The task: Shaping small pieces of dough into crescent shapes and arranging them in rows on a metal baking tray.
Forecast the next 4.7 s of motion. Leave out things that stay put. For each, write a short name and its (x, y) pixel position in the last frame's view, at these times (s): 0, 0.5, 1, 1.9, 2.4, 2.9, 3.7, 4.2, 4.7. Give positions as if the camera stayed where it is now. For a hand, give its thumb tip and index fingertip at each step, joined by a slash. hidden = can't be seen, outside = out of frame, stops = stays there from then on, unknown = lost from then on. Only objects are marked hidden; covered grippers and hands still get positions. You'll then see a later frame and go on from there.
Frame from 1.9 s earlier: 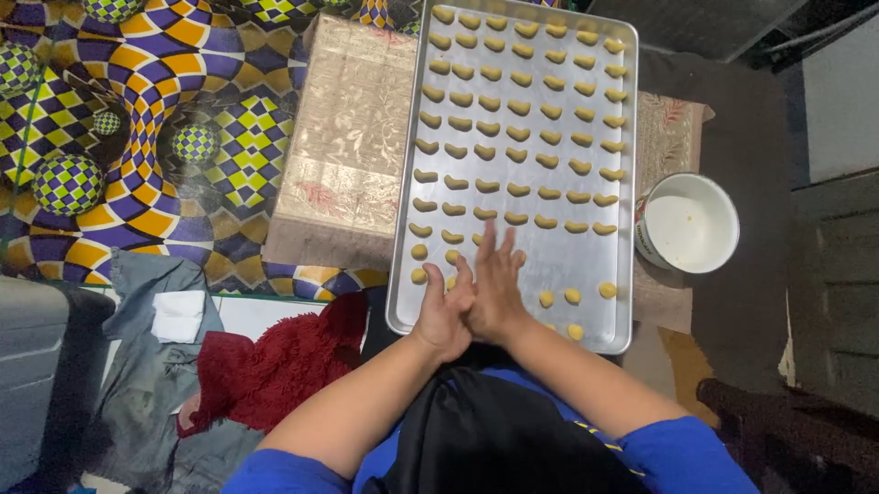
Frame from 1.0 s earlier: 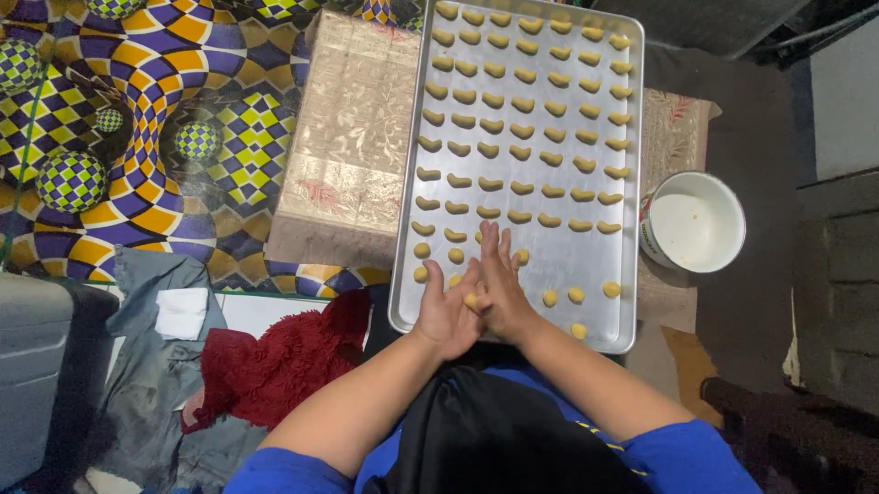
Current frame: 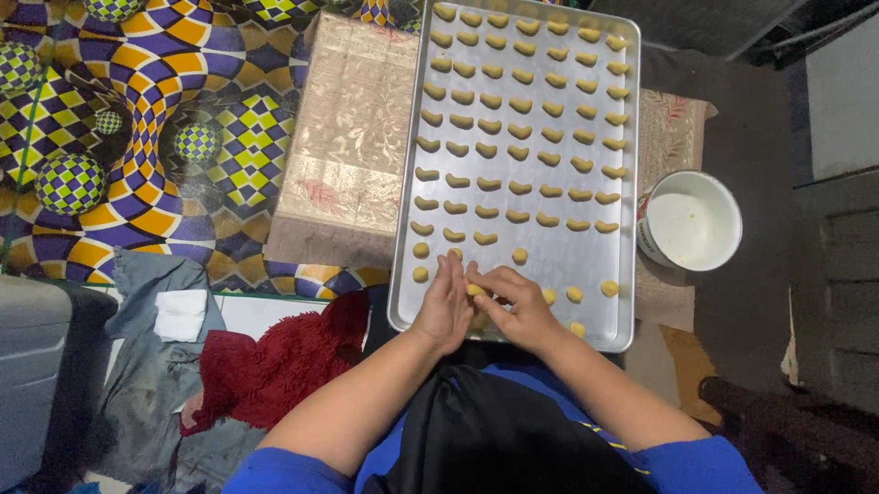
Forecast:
small yellow dough piece: (475, 290) (474, 300) (502, 276) (541, 244) (540, 242) (503, 272) (488, 286) (488, 297) (525, 233)
left hand: (433, 252)/(455, 252) (459, 257)/(469, 258) (460, 262)/(453, 251) (469, 263)/(466, 264) (469, 265)/(473, 266) (474, 268)/(474, 268) (476, 276)/(489, 277) (482, 283)/(492, 287) (482, 274)/(486, 282)
right hand: (474, 295)/(469, 277) (470, 302)/(466, 288) (468, 304)/(465, 289) (537, 250)/(549, 241) (556, 278)/(532, 249) (506, 277)/(508, 265) (481, 296)/(489, 282) (483, 305)/(488, 297) (525, 241)/(527, 231)

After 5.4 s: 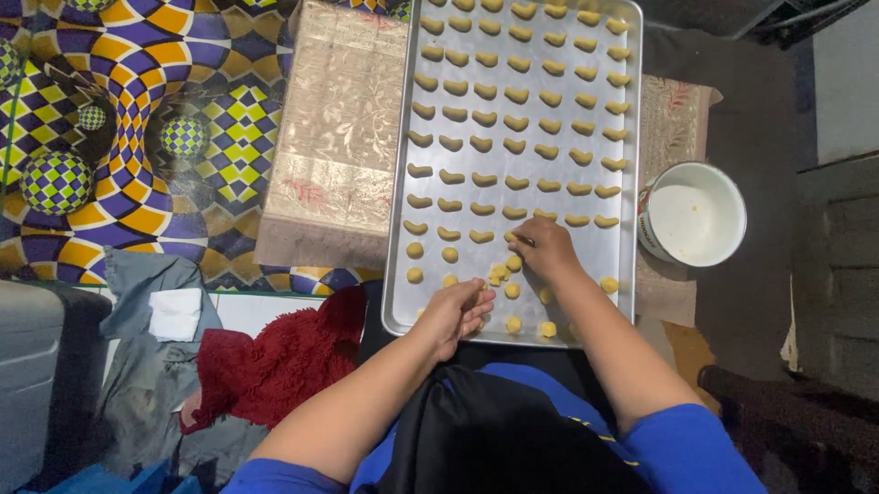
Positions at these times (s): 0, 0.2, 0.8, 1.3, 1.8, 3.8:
left hand: (479, 279)/(484, 283) (478, 278)/(483, 283) (477, 276)/(482, 278) (455, 259)/(461, 259) (420, 244)/(424, 239) (394, 253)/(465, 239)
right hand: (510, 245)/(513, 233) (510, 246)/(512, 232) (511, 243)/(513, 232) (510, 243)/(514, 235) (511, 246)/(516, 231) (424, 362)/(434, 264)

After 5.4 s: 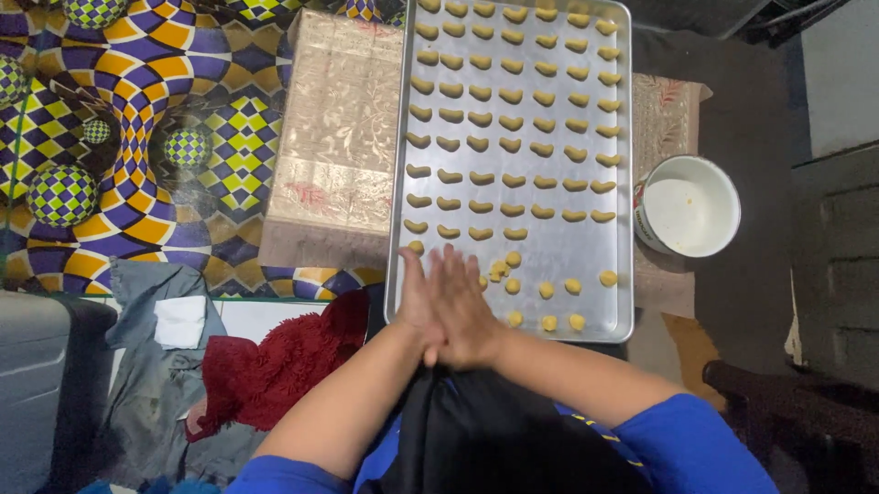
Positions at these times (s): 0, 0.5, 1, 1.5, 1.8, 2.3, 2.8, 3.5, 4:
left hand: (400, 245)/(457, 237) (407, 244)/(467, 236) (403, 241)/(469, 230) (422, 254)/(467, 242) (414, 252)/(473, 242) (459, 270)/(525, 273) (503, 266)/(566, 284) (481, 271)/(556, 284) (484, 324)/(540, 295)
right hand: (418, 358)/(436, 260) (429, 309)/(460, 235) (441, 287)/(457, 234) (447, 295)/(479, 226) (448, 323)/(473, 247) (492, 297)/(519, 241) (494, 345)/(537, 258) (506, 306)/(537, 247) (494, 346)/(533, 260)

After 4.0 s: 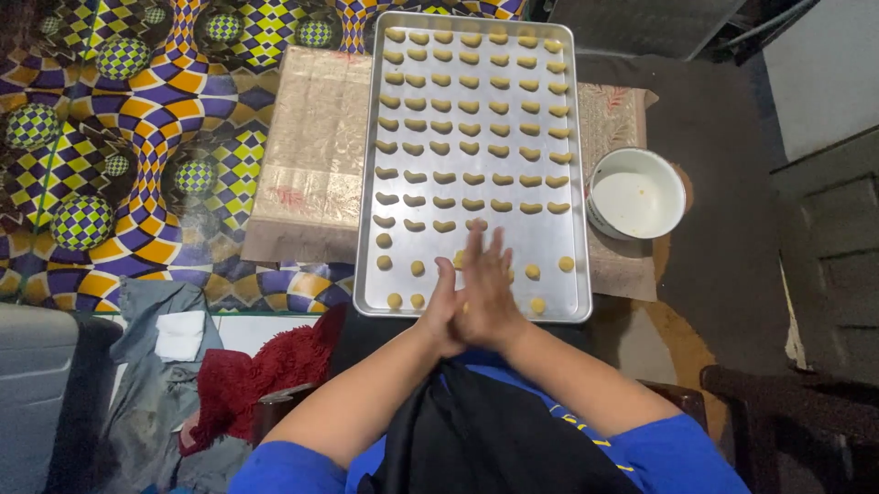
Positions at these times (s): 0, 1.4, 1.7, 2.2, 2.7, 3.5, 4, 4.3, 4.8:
left hand: (429, 286)/(488, 266) (421, 266)/(491, 267) (427, 269)/(494, 272) (422, 267)/(486, 260) (428, 261)/(494, 251) (431, 266)/(484, 249) (430, 251)/(487, 239) (432, 249)/(491, 244) (431, 250)/(492, 256)
right hand: (442, 309)/(477, 232) (441, 367)/(457, 279) (436, 363)/(449, 284) (450, 361)/(467, 278) (464, 303)/(492, 244) (465, 306)/(490, 241) (447, 336)/(472, 253) (461, 289)/(496, 229) (447, 310)/(475, 233)

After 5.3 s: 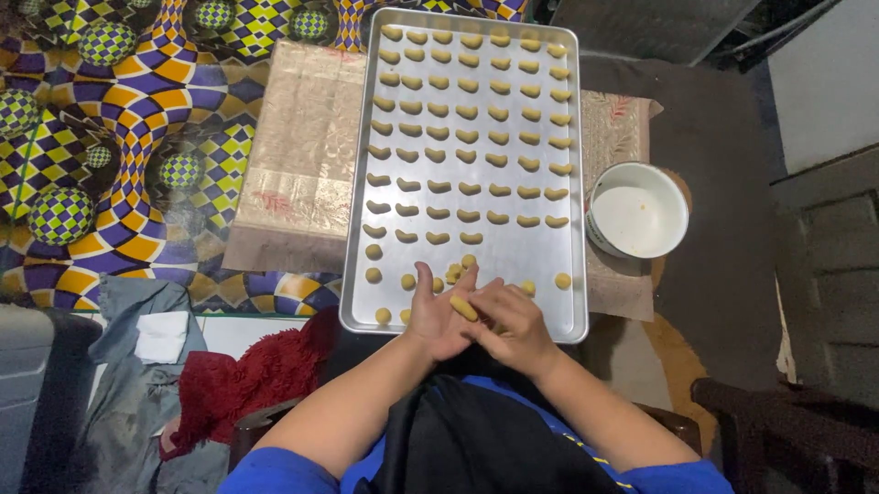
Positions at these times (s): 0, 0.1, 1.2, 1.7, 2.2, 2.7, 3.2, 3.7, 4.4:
small yellow dough piece: (464, 307) (464, 308) (503, 253) (497, 240) stops
left hand: (410, 265)/(477, 265) (413, 266)/(479, 265) (403, 265)/(407, 257) (407, 259)/(411, 253) (411, 262)/(412, 257) (411, 261)/(409, 257) (412, 261)/(410, 258) (405, 260)/(415, 262) (411, 272)/(434, 281)
right hand: (459, 324)/(465, 299) (457, 321)/(460, 304) (510, 265)/(509, 255) (505, 248)/(504, 239) (507, 250)/(511, 234) (488, 250)/(488, 234) (484, 253)/(481, 241) (469, 268)/(464, 255) (404, 315)/(399, 315)

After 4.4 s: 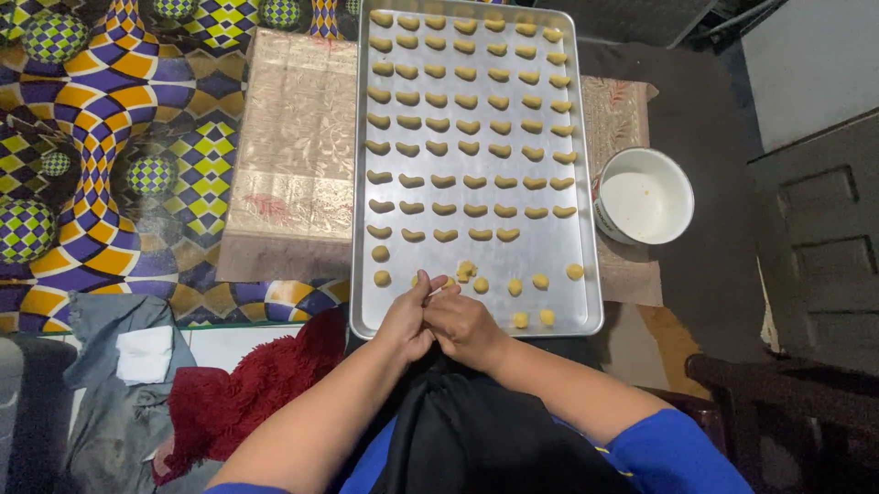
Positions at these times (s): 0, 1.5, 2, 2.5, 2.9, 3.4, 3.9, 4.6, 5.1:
left hand: (421, 272)/(442, 279) (355, 256)/(433, 253) (377, 283)/(438, 256) (379, 241)/(426, 226) (383, 249)/(448, 247) (381, 326)/(411, 259) (362, 255)/(425, 248) (387, 294)/(443, 272) (383, 280)/(428, 245)
right hand: (420, 318)/(414, 318) (403, 341)/(407, 254) (406, 313)/(427, 228) (387, 327)/(413, 248) (392, 339)/(422, 245) (393, 348)/(417, 256) (391, 361)/(412, 262) (397, 319)/(429, 235) (392, 337)/(419, 244)

